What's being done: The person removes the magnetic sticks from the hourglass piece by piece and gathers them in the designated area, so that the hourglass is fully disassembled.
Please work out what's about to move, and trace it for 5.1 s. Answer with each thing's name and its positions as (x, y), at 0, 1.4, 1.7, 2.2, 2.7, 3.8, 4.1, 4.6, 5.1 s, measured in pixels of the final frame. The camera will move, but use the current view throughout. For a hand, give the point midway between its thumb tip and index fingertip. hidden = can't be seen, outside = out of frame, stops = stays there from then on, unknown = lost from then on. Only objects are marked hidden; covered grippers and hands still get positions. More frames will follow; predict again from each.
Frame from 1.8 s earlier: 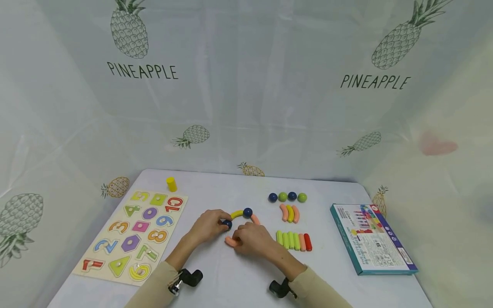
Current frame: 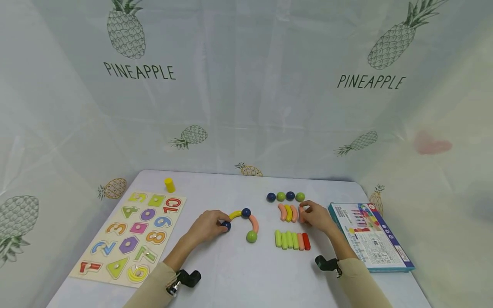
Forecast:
dark blue magnetic ball: (226, 226) (229, 235) (230, 237) (235, 238) (238, 238) (310, 195) (310, 196) stops
yellow curved magnetic stick: (235, 215) (232, 220) (233, 220) (231, 224) (230, 230) (230, 236) stops
dark blue magnetic ball: (246, 213) (242, 215) (241, 215) (237, 214) (233, 216) (233, 219) stops
pink curved magnetic stick: (254, 222) (253, 221) (250, 217) (250, 216) (246, 215) (245, 218) stops
green magnetic ball: (252, 237) (256, 234) (256, 232) (256, 227) stops
left hand: (229, 229) (233, 238) (232, 229) (234, 236) (235, 240) (235, 237) (236, 222) stops
right hand: (303, 213) (283, 210) (250, 232) (232, 242) (234, 245) (311, 197) (313, 199) stops

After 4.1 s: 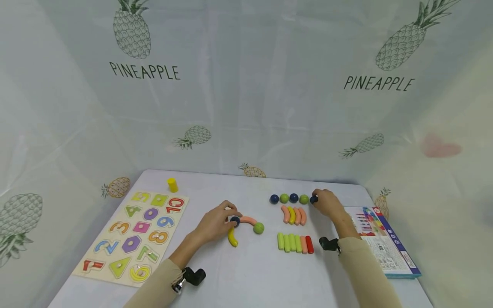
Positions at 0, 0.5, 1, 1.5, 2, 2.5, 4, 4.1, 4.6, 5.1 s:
yellow curved magnetic stick: (232, 237) (232, 237) (233, 240) (242, 246) (243, 246) (242, 246) (311, 215) stops
dark blue magnetic ball: (235, 222) (235, 222) (234, 224) (235, 229) (237, 233) (238, 234) stops
left hand: (239, 224) (238, 225) (238, 227) (240, 235) (241, 236) (241, 235) (240, 238) stops
right hand: (317, 201) (318, 200) (319, 198) (289, 201) (245, 253) (244, 255) (313, 212) stops

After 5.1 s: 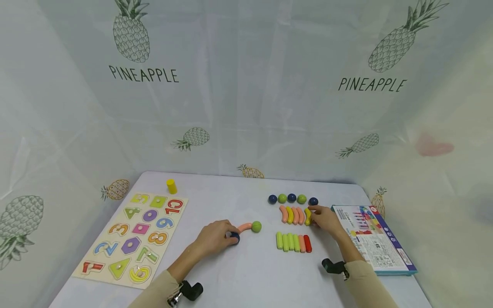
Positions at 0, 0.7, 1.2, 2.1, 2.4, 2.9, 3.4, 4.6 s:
dark blue magnetic ball: (235, 237) (236, 238) (244, 247) (249, 247) (249, 250) (264, 207) (262, 198) (260, 198)
right hand: (313, 214) (310, 213) (285, 217) (248, 253) (248, 256) (264, 212) (263, 200) (265, 199)

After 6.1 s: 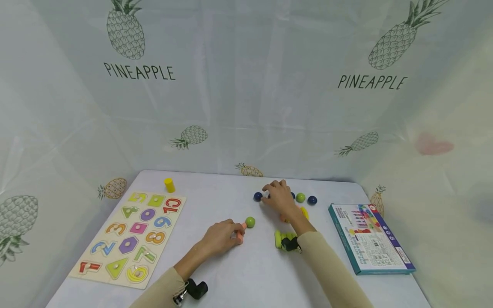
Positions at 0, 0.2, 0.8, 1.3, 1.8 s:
pink curved magnetic stick: (241, 232) (241, 232) (242, 235) (255, 228) (263, 227)
left hand: (243, 241) (244, 229) (253, 223) (254, 215) (253, 219)
right hand: (264, 197) (264, 202) (254, 232) (253, 226) (260, 223)

